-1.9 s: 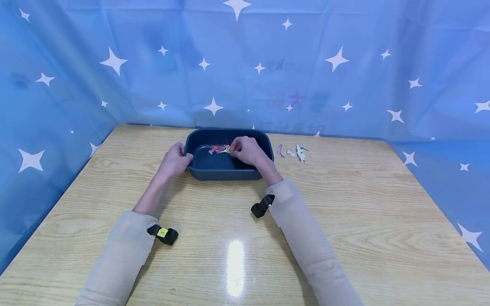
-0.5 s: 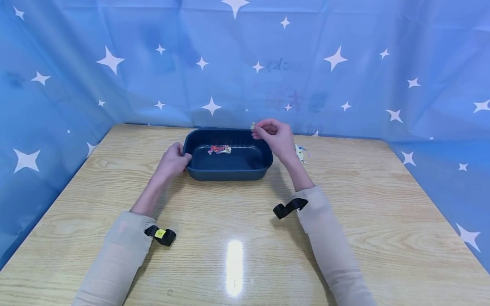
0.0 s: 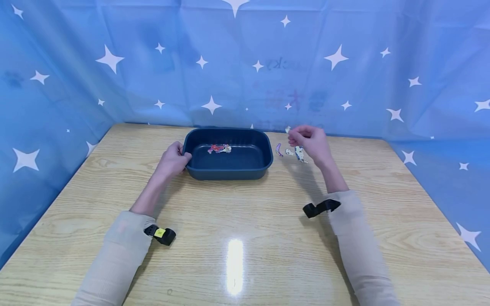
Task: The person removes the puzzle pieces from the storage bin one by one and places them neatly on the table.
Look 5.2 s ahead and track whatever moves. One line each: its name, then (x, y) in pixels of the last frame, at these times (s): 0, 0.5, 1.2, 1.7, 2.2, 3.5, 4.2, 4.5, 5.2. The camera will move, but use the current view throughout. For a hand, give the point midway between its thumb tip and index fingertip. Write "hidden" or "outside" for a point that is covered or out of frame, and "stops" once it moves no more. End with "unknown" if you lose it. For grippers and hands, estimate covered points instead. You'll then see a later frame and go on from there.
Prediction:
tiny pale green puzzle piece: (288, 130) (315, 149) (319, 157) stops
cream unicorn puzzle piece: (227, 150) (227, 150) (227, 150) (227, 150) (227, 150) (227, 150) (228, 156) stops
right hand: (296, 133) (325, 149) (330, 158) (329, 154) (312, 139) (233, 141) (232, 150) (231, 151) (234, 155)

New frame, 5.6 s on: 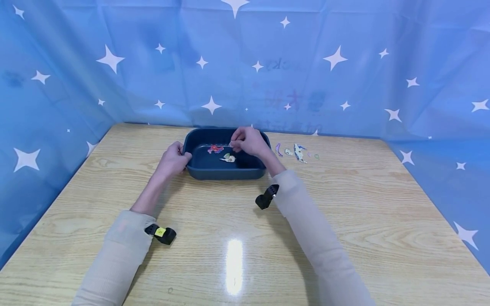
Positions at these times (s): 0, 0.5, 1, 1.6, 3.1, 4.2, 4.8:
tiny pink puzzle piece: (230, 145) (252, 136) (292, 138) (321, 152) hidden (325, 156) (325, 156)
right hand: (238, 143) (259, 134) (297, 135) (328, 151) (312, 138) (244, 138) (235, 155)

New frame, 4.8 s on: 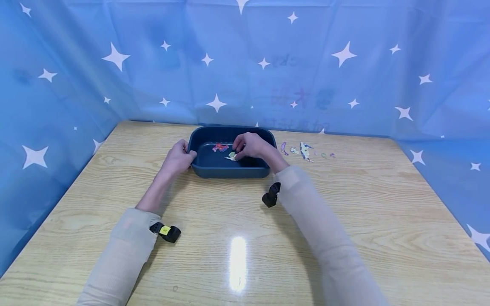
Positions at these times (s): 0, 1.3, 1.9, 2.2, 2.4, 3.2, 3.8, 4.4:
cream unicorn puzzle piece: (233, 157) (254, 134) (287, 151) (288, 165) (288, 168) stops
right hand: (240, 154) (264, 137) (298, 153) (299, 166) (299, 170) (300, 155) (277, 136) (246, 142)

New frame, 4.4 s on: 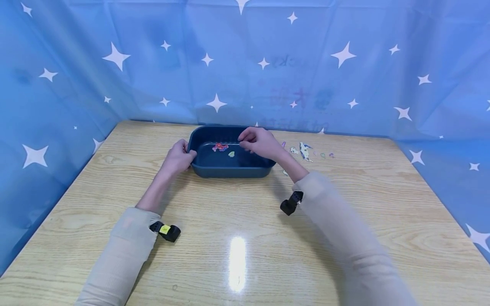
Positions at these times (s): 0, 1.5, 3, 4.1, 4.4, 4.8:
light green heart-shaped puzzle piece: (231, 154) (232, 155) (292, 151) (298, 171) stops
right hand: (246, 142) (236, 154) (301, 152) (309, 159) (301, 144) (277, 134)

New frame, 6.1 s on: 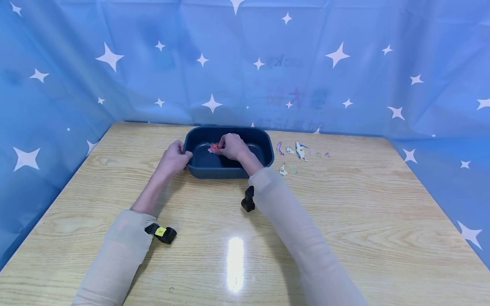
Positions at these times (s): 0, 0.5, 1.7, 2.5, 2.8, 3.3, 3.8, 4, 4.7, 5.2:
red puzzle piece: (216, 149) (215, 144) (297, 154) (306, 171) stops
right hand: (223, 150) (224, 148) (305, 158) (318, 173) (319, 167) (299, 145) (257, 135) (239, 137) (215, 145) (215, 153)

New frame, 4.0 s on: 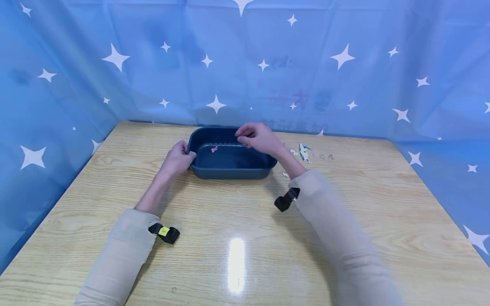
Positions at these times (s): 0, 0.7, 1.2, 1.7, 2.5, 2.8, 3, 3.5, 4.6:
small pink-purple puzzle piece: (214, 149) (213, 150) (213, 155) (213, 154) (254, 133) (280, 139) (293, 149) (315, 168) (322, 175)
right hand: (243, 138) (218, 146) (219, 153) (220, 153) (261, 133) (288, 137) (302, 145) (325, 165) (331, 172)

